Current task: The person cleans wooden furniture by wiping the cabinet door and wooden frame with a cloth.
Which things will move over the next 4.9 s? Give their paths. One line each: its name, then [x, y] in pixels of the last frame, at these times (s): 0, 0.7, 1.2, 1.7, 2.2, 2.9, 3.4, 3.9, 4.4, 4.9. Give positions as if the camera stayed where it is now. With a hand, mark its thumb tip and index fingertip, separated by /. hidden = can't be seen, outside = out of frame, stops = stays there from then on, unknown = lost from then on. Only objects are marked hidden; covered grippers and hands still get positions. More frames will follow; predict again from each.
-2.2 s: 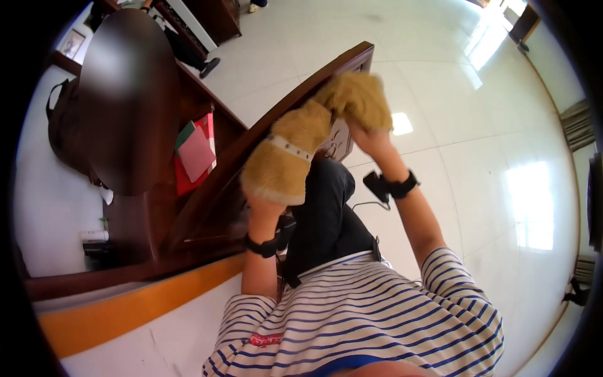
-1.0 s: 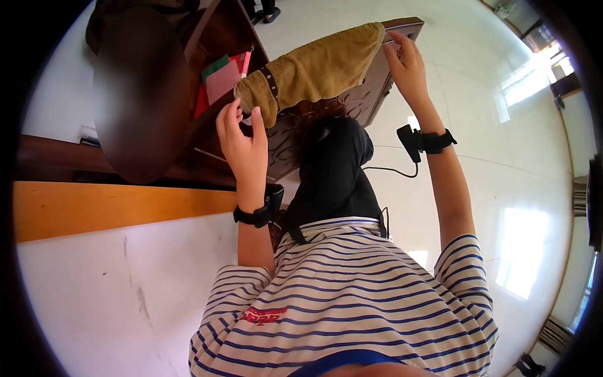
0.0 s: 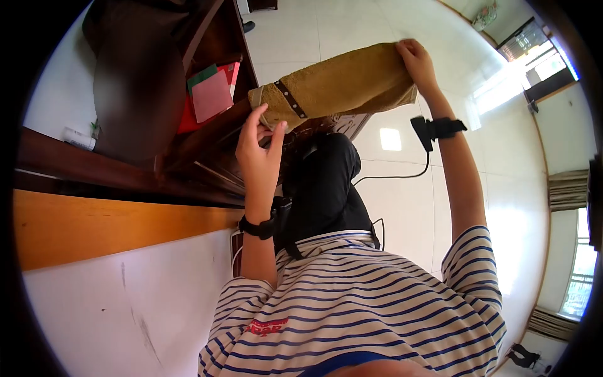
mustard-brown cleaning cloth: [334, 85] [283, 114] [298, 112] [298, 109] [268, 105] [257, 118] [260, 85] [261, 104] [269, 97] [298, 81]
left hand: [286, 126]/[264, 103] [258, 116]/[250, 109] [280, 102]/[253, 103] [267, 82]/[259, 94] [216, 68]/[230, 76] [207, 73]/[218, 71] [225, 71]/[225, 67] [202, 70]/[206, 63] [219, 68]/[206, 60] [262, 58]/[258, 47]
right hand: [398, 43]/[398, 42] [296, 107]/[290, 95] [315, 66]/[307, 62] [317, 58]/[307, 52] [259, 104]/[257, 83] [229, 70]/[208, 54] [256, 119]/[233, 98] [285, 71]/[303, 80] [296, 63]/[297, 69] [308, 45]/[300, 40]

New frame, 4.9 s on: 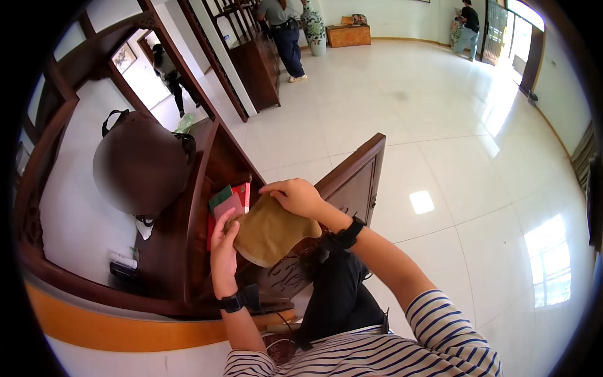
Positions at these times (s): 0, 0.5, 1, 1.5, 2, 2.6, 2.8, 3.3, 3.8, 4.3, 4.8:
mustard-brown cleaning cloth: [271, 230] [271, 226] [272, 235] [274, 234] [271, 235] [286, 253] [286, 255] [377, 182] [389, 177] [360, 205] [274, 244]
left hand: [236, 222]/[234, 208] [230, 222]/[230, 210] [239, 229]/[227, 204] [244, 236]/[237, 214] [226, 232]/[214, 225] [279, 243]/[258, 226] [278, 246]/[260, 229] [360, 164]/[354, 165] [373, 159]/[367, 157] [345, 190]/[332, 186] [266, 254]/[255, 237]
right hand: [273, 194]/[267, 189] [273, 187]/[267, 184] [280, 195]/[273, 192] [281, 193]/[276, 185] [280, 198]/[280, 191] [261, 226]/[278, 226] [266, 229]/[279, 227] [363, 156]/[364, 156] [376, 144]/[378, 148] [341, 178]/[346, 175] [267, 254]/[268, 229]

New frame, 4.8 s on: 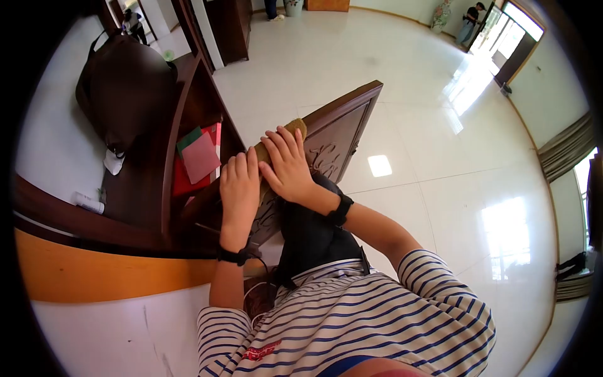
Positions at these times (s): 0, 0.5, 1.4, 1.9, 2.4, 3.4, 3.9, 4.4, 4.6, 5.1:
mustard-brown cleaning cloth: [269, 156] [258, 166] [317, 114] [286, 138] [276, 157] [318, 121] [312, 129] [289, 139] [271, 156] [290, 141]
left hand: [257, 170]/[249, 148] [255, 201]/[251, 178] [305, 70]/[298, 61] [276, 97]/[255, 71] [224, 141]/[210, 130] [313, 127]/[293, 119] [302, 140]/[282, 124] [236, 127]/[234, 116] [203, 163]/[202, 150] [255, 141]/[244, 153]
right hand: [261, 165]/[265, 138] [300, 146]/[300, 137] [330, 180]/[328, 143] [303, 117]/[280, 122] [262, 124]/[266, 88] [329, 106]/[331, 94] [331, 120]/[335, 116] [250, 185]/[248, 175] [282, 148]/[276, 138] [307, 116]/[305, 107]

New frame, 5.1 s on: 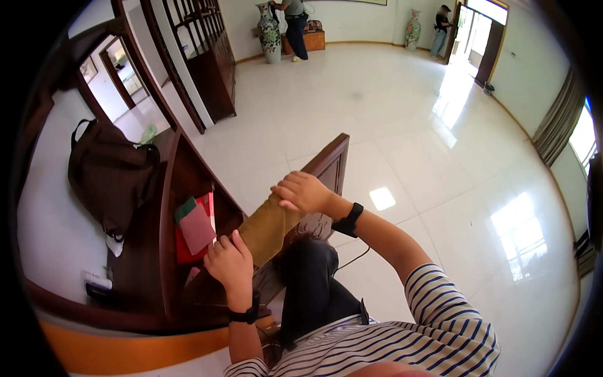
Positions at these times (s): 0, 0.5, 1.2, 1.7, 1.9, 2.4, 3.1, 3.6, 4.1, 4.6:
mustard-brown cleaning cloth: [267, 226] [322, 176] [287, 218] [296, 207] [300, 201] [312, 193] [282, 219] [281, 224] [282, 220] [322, 183]
left hand: [233, 231]/[226, 241] [318, 171]/[297, 180] [273, 221]/[251, 232] [272, 215]/[251, 230] [286, 203]/[263, 216] [306, 198]/[283, 200] [247, 243]/[235, 229] [235, 243]/[222, 229] [268, 225]/[249, 213] [315, 184]/[301, 169]
right hand: [279, 198]/[277, 187] [330, 149]/[328, 144] [301, 177]/[305, 177] [317, 161]/[322, 162] [318, 160]/[322, 161] [321, 159]/[322, 159] [313, 184]/[311, 165] [305, 186]/[295, 179] [270, 203]/[277, 201] [319, 156]/[323, 159]

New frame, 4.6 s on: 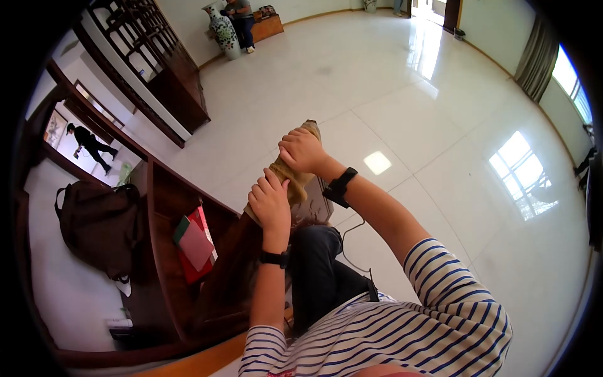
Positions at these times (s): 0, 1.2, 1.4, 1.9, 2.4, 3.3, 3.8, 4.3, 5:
mustard-brown cleaning cloth: [290, 177] [256, 220] [254, 221] [253, 237] [229, 259] [238, 265] [277, 209] [285, 187] [233, 254]
left hand: [284, 180]/[265, 169] [219, 272]/[210, 266] [219, 273]/[213, 273] [243, 279]/[236, 278] [183, 260]/[194, 242] [233, 260]/[210, 263] [272, 200]/[252, 198] [286, 184]/[268, 184] [221, 272]/[204, 261]
right hand: [280, 150]/[286, 152] [294, 183]/[302, 170] [291, 180]/[300, 171] [261, 165]/[267, 168] [246, 306]/[249, 296] [225, 250]/[219, 243] [259, 186]/[259, 181] [277, 169]/[275, 163] [255, 261]/[233, 246]

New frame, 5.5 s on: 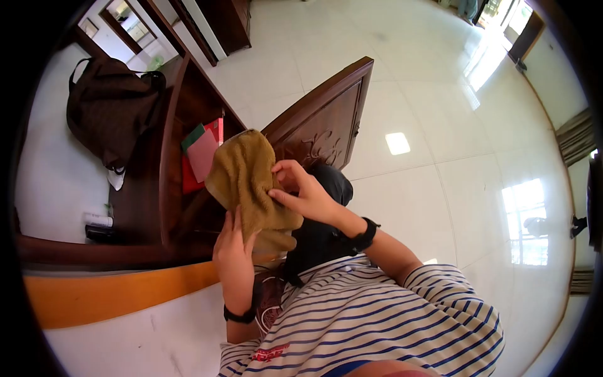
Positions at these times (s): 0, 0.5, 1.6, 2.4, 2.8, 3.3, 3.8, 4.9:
mustard-brown cleaning cloth: [250, 188] [268, 238] [252, 177] [324, 109] [298, 109] [263, 206] [317, 254] [271, 221]
left hand: [251, 231]/[235, 206] [248, 257]/[218, 249] [220, 160]/[222, 173] [319, 95]/[305, 106] [296, 123]/[276, 119] [229, 229]/[228, 213] [287, 247]/[291, 232] [203, 238]/[201, 219]
right hand: [272, 195]/[272, 169] [301, 214]/[294, 204] [239, 152]/[250, 147] [324, 86]/[327, 87] [309, 112]/[307, 97] [261, 188]/[244, 189] [321, 238]/[299, 247] [336, 199]/[334, 198]

